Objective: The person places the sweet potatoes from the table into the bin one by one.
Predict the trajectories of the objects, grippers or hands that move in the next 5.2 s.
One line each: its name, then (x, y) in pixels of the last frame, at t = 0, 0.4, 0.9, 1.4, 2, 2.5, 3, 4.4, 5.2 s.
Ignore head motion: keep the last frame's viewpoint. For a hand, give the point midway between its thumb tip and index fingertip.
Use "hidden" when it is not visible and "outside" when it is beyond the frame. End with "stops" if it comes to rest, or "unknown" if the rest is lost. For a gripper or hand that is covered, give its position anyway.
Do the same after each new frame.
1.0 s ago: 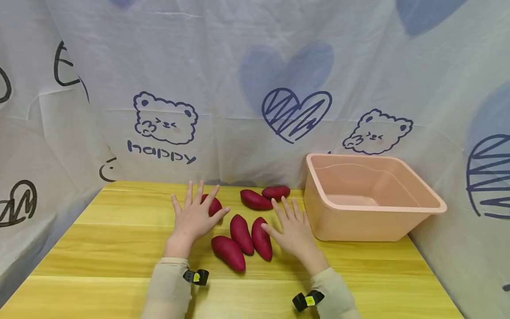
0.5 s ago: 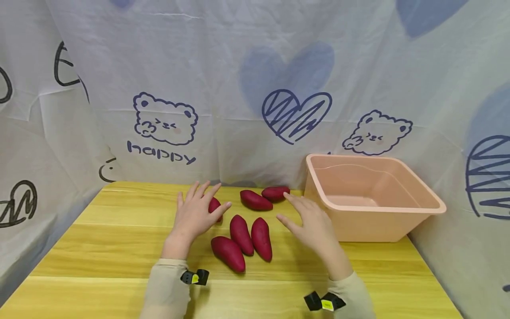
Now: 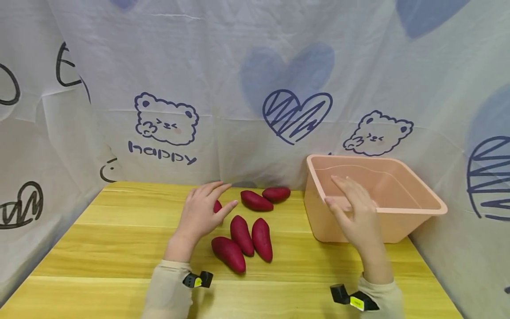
purple sweet potato: (229, 254) (229, 254) (229, 254) (229, 254) (229, 254) (229, 254) (232, 257) (240, 240) (261, 214)
left hand: (233, 193) (241, 196) (254, 204) (258, 219) (250, 240) (243, 254) (237, 254) (242, 236) (264, 213)
right hand: (324, 187) (357, 184) (361, 191) (360, 194) stops

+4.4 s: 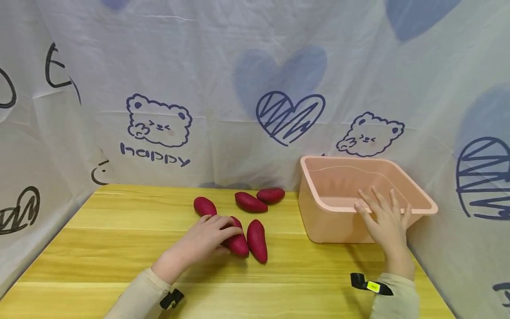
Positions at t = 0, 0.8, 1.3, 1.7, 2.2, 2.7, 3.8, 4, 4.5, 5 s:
purple sweet potato: (233, 242) (254, 216) (272, 204) (292, 196) (316, 190) (330, 184) (343, 176) (342, 179) (339, 181) (339, 182)
left hand: (236, 238) (257, 214) (273, 201) (291, 193) (314, 189) (327, 183) (338, 175) (337, 176) (335, 178) (334, 179)

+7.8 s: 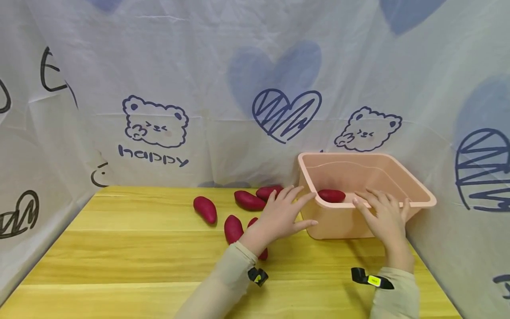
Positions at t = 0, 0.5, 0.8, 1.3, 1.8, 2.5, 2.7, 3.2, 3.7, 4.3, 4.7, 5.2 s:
purple sweet potato: (233, 231) (233, 231) (233, 231) (233, 231) (233, 231) (233, 231) (239, 238) (236, 237) (236, 230) (239, 221) (251, 213) (272, 196)
left hand: (311, 204) (293, 218) (279, 221) (259, 226) (250, 232) (245, 234) (242, 236) (241, 234) (243, 229) (247, 219) (257, 214) (276, 197)

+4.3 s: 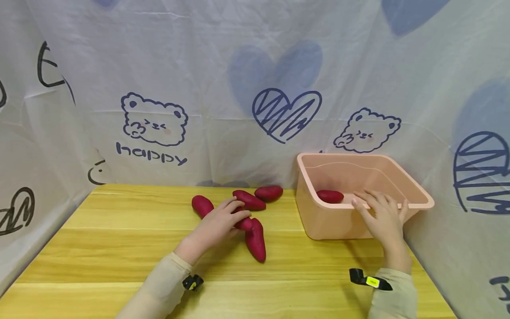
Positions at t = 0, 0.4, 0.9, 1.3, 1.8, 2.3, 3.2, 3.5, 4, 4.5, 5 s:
purple sweet potato: (240, 221) (252, 213) (274, 196) (295, 184) (315, 175) (330, 172) (334, 179) (334, 180) hidden hidden hidden
left hand: (246, 219) (255, 214) (275, 197) (294, 186) (313, 178) (329, 176) (332, 180) (331, 180) (330, 180) stops

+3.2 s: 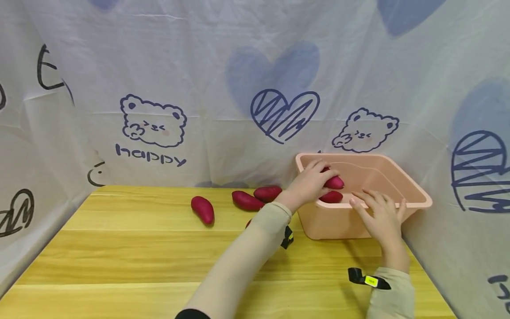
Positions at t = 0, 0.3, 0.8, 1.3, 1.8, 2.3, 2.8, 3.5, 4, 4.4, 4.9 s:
left hand: (330, 180) (329, 180) (329, 180) (328, 180) (325, 180) (312, 180) (296, 189) (282, 214) (274, 232) (269, 241) (266, 247)

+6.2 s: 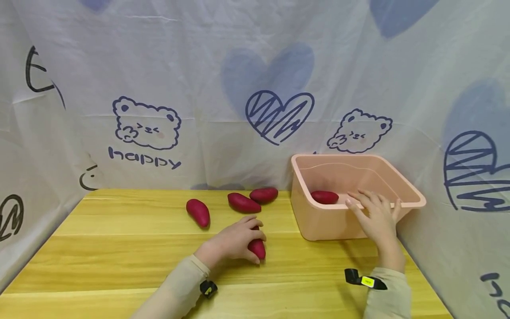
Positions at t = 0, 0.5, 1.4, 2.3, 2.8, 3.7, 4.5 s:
purple sweet potato: (255, 243) (257, 236) (275, 215) (296, 191) (304, 183) (320, 184) (321, 184)
left hand: (261, 246) (263, 239) (279, 218) (300, 195) (309, 188) (323, 185) (323, 185)

